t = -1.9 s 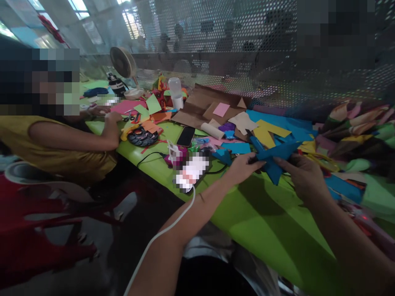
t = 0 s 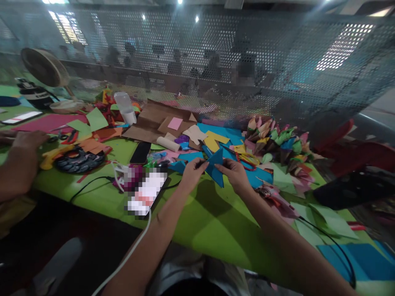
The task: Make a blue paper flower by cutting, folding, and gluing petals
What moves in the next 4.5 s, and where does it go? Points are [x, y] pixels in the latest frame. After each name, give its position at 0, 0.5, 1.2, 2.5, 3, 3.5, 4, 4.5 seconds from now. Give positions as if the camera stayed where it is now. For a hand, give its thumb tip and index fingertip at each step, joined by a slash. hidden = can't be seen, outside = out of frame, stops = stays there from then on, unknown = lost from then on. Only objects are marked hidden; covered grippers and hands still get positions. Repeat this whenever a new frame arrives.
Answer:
blue folded paper flower: [214, 163] [209, 158] [211, 159] [212, 159] [211, 158] [209, 155] [212, 157] [217, 160]
left hand: [210, 162]/[207, 167] [204, 157]/[200, 162] [208, 159]/[203, 163] [209, 160]/[203, 165] [208, 160]/[204, 163] [209, 160]/[203, 162] [213, 163]/[208, 165] [211, 162]/[208, 162]

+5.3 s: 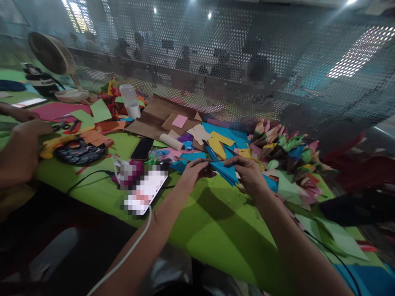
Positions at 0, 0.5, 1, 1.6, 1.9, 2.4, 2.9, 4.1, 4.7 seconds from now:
blue folded paper flower: [222, 167] [221, 168] [218, 160] [215, 160] [213, 159] [215, 159] [216, 158] [219, 165] [219, 164]
left hand: [211, 162]/[210, 163] [215, 162]/[212, 167] [210, 158]/[209, 162] [214, 159]/[209, 170] [217, 163]/[209, 170] [216, 162]/[207, 170] [215, 160]/[208, 171] [218, 170]/[217, 180] [215, 165]/[212, 174]
right hand: [229, 168]/[226, 165] [226, 167]/[222, 164] [221, 166]/[221, 166] [221, 166]/[216, 160] [220, 166]/[217, 159] [219, 167]/[221, 170] [225, 161]/[226, 166] [220, 166]/[220, 169] [223, 163]/[226, 168]

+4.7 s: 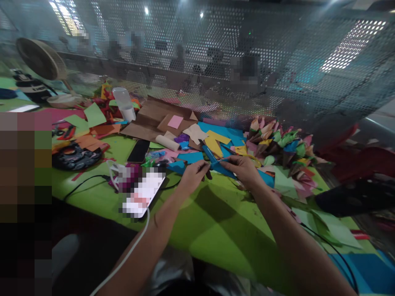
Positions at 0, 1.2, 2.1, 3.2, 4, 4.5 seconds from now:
right hand: [218, 162]/[222, 167] [220, 167]/[220, 162] [216, 164]/[218, 161] [224, 161]/[226, 163] [220, 161]/[219, 158] [215, 164]/[218, 167]

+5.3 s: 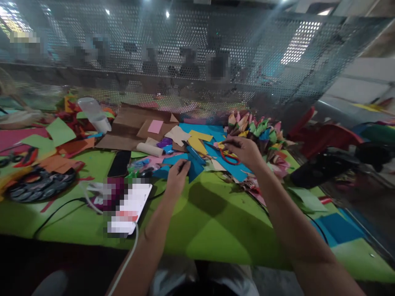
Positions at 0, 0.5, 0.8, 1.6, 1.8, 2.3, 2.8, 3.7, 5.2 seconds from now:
blue folded paper flower: [194, 164] [195, 164] [194, 165] [194, 166] [195, 166] [195, 167] [195, 167] [196, 168] [200, 171]
red-handled scissors: [226, 155] [225, 152] [231, 144] [225, 176] [224, 178] [223, 180] stops
left hand: [191, 162]/[189, 170] [193, 161]/[190, 170] [192, 160]/[191, 166] [191, 160]/[191, 167] [192, 160]/[192, 166] [192, 161]/[193, 167] [192, 162]/[192, 168] [192, 162]/[193, 169] [199, 167]/[200, 172]
right hand: [223, 145]/[220, 145] [228, 154]/[226, 148] [232, 149]/[227, 139] [218, 186]/[218, 179] [216, 190]/[214, 180] [216, 191]/[211, 180] [216, 191]/[211, 180] [215, 190]/[214, 185] [212, 187]/[213, 184]

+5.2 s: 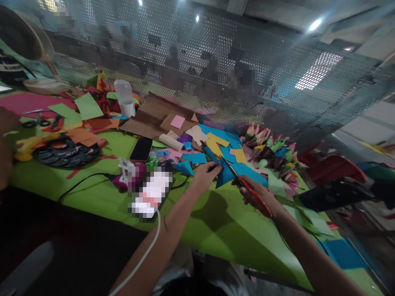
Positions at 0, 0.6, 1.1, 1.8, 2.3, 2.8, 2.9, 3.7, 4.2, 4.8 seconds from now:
blue folded paper flower: [223, 171] [223, 171] [222, 170] [220, 167] [229, 166] [228, 170] [229, 170] [230, 168] [228, 165] [225, 161]
red-handled scissors: [244, 184] [244, 184] [256, 170] [253, 167] stops
left hand: [224, 166]/[221, 171] [226, 166]/[221, 172] [223, 163]/[219, 170] [223, 163]/[216, 167] [229, 174]/[225, 176] [223, 175]/[221, 180] [224, 173]/[222, 179] [228, 170]/[220, 180] [229, 173]/[223, 170] [224, 170]/[220, 168]
right hand: [236, 187]/[232, 185] [233, 189]/[234, 187] [243, 167]/[243, 168] [233, 158]/[229, 158] [231, 165]/[233, 169] [233, 167]/[231, 167] [235, 165]/[233, 166] [235, 164]/[231, 166] [234, 165]/[232, 162] [231, 167]/[226, 159]

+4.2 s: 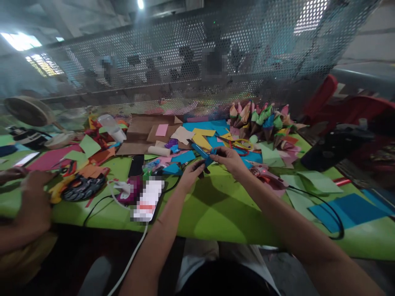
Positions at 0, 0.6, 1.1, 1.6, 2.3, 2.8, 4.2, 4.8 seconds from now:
left hand: [208, 165]/[208, 162] [205, 163]/[206, 162] [203, 167]/[201, 165] [204, 164]/[203, 165] [206, 167]/[209, 173] [175, 171]/[184, 170] [204, 153]/[201, 156] [207, 154]/[206, 155]
right hand: [208, 157]/[211, 154] [210, 159]/[207, 152] [210, 163]/[207, 156] [209, 163]/[209, 163] [208, 162]/[215, 165] [210, 158]/[218, 162] [212, 156]/[218, 155] [212, 157]/[219, 158]

